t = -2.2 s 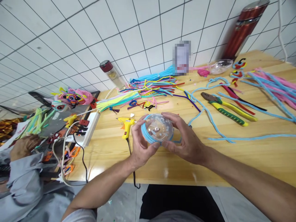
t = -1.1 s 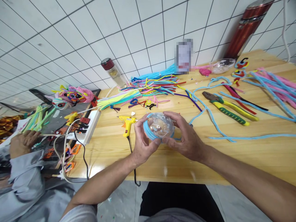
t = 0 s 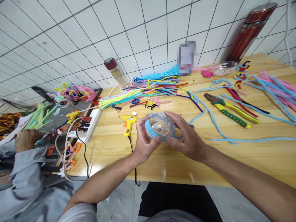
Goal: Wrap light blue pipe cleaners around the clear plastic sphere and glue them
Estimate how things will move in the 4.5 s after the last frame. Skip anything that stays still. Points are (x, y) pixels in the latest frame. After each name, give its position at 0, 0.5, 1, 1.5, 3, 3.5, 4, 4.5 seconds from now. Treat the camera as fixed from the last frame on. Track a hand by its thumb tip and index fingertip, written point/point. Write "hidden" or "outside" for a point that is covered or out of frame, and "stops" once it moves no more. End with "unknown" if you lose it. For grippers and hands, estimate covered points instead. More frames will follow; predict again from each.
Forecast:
left hand: (162, 138)/(149, 118) (161, 138)/(149, 118) (170, 147)/(142, 114) (171, 147)/(145, 118) (163, 134)/(153, 116) (163, 133)/(153, 116) (160, 129)/(153, 116) (160, 129)/(154, 116)
right hand: (164, 138)/(164, 113) (165, 137)/(164, 113) (170, 142)/(168, 115) (171, 142)/(169, 115) (167, 135)/(167, 113) (165, 135)/(165, 114) (164, 132)/(164, 114) (164, 132)/(164, 114)

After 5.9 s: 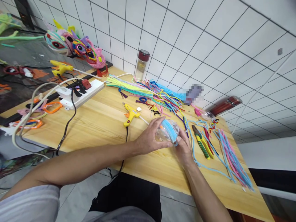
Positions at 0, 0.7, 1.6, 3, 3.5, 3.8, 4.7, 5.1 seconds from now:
clear plastic sphere wrapped with light blue pipe cleaners: (168, 132) (166, 127) (163, 125) (162, 127) (162, 127) (161, 127) (162, 128) (163, 126)
left hand: (172, 145)/(167, 117) (168, 133)/(162, 118) (164, 127)/(158, 116) (165, 128)/(158, 118) (162, 125)/(157, 117) (163, 128)/(155, 117) (161, 123)/(158, 119) (163, 121)/(160, 116)
right hand: (176, 135)/(173, 125) (170, 135)/(173, 121) (168, 134)/(170, 120) (170, 133)/(170, 137) (169, 133)/(170, 139) (167, 134)/(169, 140) (170, 134)/(170, 138) (168, 135)/(170, 137)

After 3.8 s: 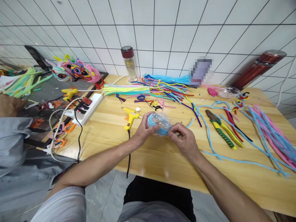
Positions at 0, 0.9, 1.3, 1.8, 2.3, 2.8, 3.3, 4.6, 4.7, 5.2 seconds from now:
clear plastic sphere wrapped with light blue pipe cleaners: (159, 124) (159, 125) (161, 123) (164, 119) (165, 119) (161, 119) (163, 121) stops
left hand: (159, 126)/(154, 114) (155, 121)/(156, 116) (156, 119)/(157, 112) (166, 124)/(160, 107) (168, 122)/(161, 106) (164, 120)/(157, 110) (163, 119)/(165, 114) (161, 117)/(161, 112) (162, 117)/(162, 113) (161, 117)/(163, 112)
right hand: (167, 131)/(171, 137) (167, 131)/(172, 134) (167, 131)/(172, 133) (170, 127)/(173, 129) (171, 126)/(175, 129) (170, 127)/(171, 127) (171, 127)/(174, 128) (171, 127)/(173, 128) (171, 127)/(174, 128) (169, 129)/(172, 129)

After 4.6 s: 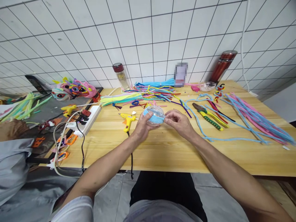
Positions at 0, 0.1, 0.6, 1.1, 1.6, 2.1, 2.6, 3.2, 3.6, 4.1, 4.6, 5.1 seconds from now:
left hand: (153, 112)/(153, 110) (153, 112)/(154, 110) (153, 112)/(155, 110) (154, 114)/(151, 110) (154, 113)/(157, 110) (157, 117)/(149, 108) (157, 115)/(153, 110) stops
right hand: (163, 119)/(166, 121) (163, 119)/(166, 120) (161, 121)/(165, 122) (163, 120)/(165, 120) (164, 120)/(167, 122) (163, 121)/(165, 122) (165, 121)/(159, 120) (166, 121)/(160, 121) (166, 122)/(160, 122) (165, 122)/(160, 122) (165, 121)/(164, 121) (165, 121)/(167, 121)

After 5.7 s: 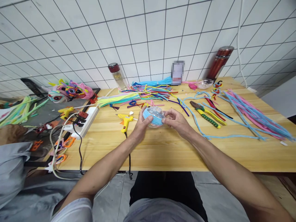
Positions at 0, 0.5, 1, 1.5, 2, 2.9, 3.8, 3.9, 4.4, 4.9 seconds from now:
clear plastic sphere wrapped with light blue pipe cleaners: (153, 116) (153, 117) (153, 118) (153, 118) (151, 116) (152, 119) (154, 119) (155, 119) (158, 119) (161, 124)
small dark snips: hidden hidden hidden hidden (167, 123) (168, 122) (167, 124) (169, 125) (170, 127) (171, 129)
left hand: (151, 115)/(148, 107) (153, 117)/(146, 108) (149, 113)/(151, 110) (149, 113)/(151, 111) (152, 115)/(147, 108) (150, 112)/(150, 111) (155, 117)/(152, 111) (156, 117)/(152, 111) (163, 126)/(154, 109) (164, 127)/(159, 117)
right hand: (161, 121)/(166, 117) (159, 121)/(163, 119) (162, 118)/(159, 119) (163, 119)/(158, 120) (161, 121)/(160, 121) (163, 120)/(158, 122) (160, 126)/(158, 120) (158, 130)/(158, 120) (159, 129)/(164, 116) (160, 132)/(165, 119)

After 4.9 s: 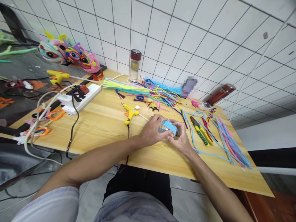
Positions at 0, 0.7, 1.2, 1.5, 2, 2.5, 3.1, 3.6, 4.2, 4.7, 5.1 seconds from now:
clear plastic sphere wrapped with light blue pipe cleaners: (167, 129) (167, 129) (167, 129) (167, 129) (169, 135) stops
left hand: (170, 132)/(168, 121) (169, 130)/(170, 122) (168, 128)/(168, 121) (168, 127)/(166, 119) (171, 136)/(172, 127) (171, 135)/(170, 127) (170, 136)/(171, 127) (169, 135)/(171, 127) (169, 135)/(170, 126) (170, 142)/(174, 129) (170, 139)/(173, 128)
right hand: (165, 135)/(172, 125) (168, 134)/(173, 125) (165, 135)/(171, 126) (164, 136)/(171, 124) (167, 140)/(170, 127) (175, 138)/(175, 132) (178, 132)/(175, 133) (165, 146)/(172, 130) (162, 144)/(171, 130) (163, 142)/(171, 130) (165, 142)/(174, 129)

